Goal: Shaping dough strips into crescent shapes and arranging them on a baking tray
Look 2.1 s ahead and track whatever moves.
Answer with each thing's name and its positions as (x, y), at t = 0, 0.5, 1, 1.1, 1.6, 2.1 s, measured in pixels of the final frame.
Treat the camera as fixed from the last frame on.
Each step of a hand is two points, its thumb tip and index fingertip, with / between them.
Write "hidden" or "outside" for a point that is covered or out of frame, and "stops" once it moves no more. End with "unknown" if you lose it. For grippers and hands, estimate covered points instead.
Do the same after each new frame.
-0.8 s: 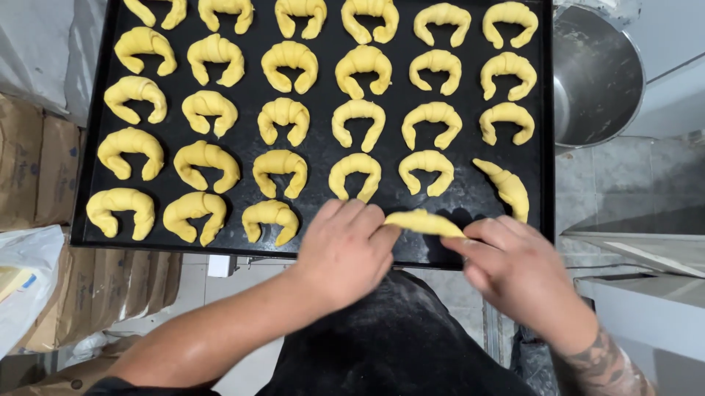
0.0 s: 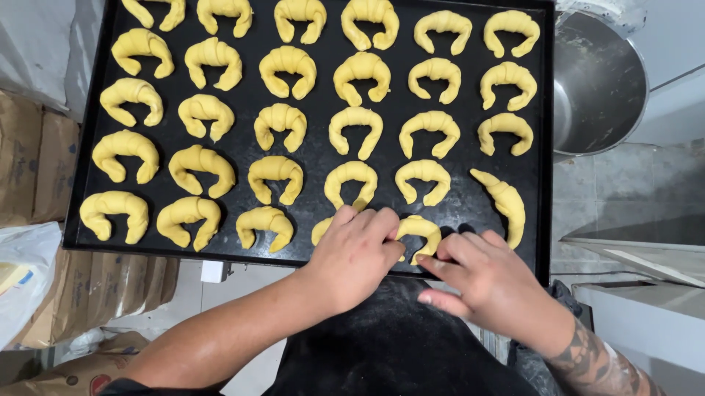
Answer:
rolled yellow croissant dough: (419, 228) (416, 229) (430, 252) (430, 252) (430, 252) hidden
rolled yellow croissant dough: (506, 199) (506, 199) (504, 210) (514, 213) (507, 168) (512, 169)
left hand: (392, 244)/(384, 252) (405, 280)/(410, 254) (474, 197)/(511, 168) (478, 201)/(514, 181) (471, 191)/(482, 175) (492, 192)/(485, 197)
right hand: (422, 295)/(423, 261) (434, 305)/(430, 260) (515, 237)/(524, 223) (530, 237)/(535, 220) (530, 221)/(519, 186) (519, 210)/(519, 204)

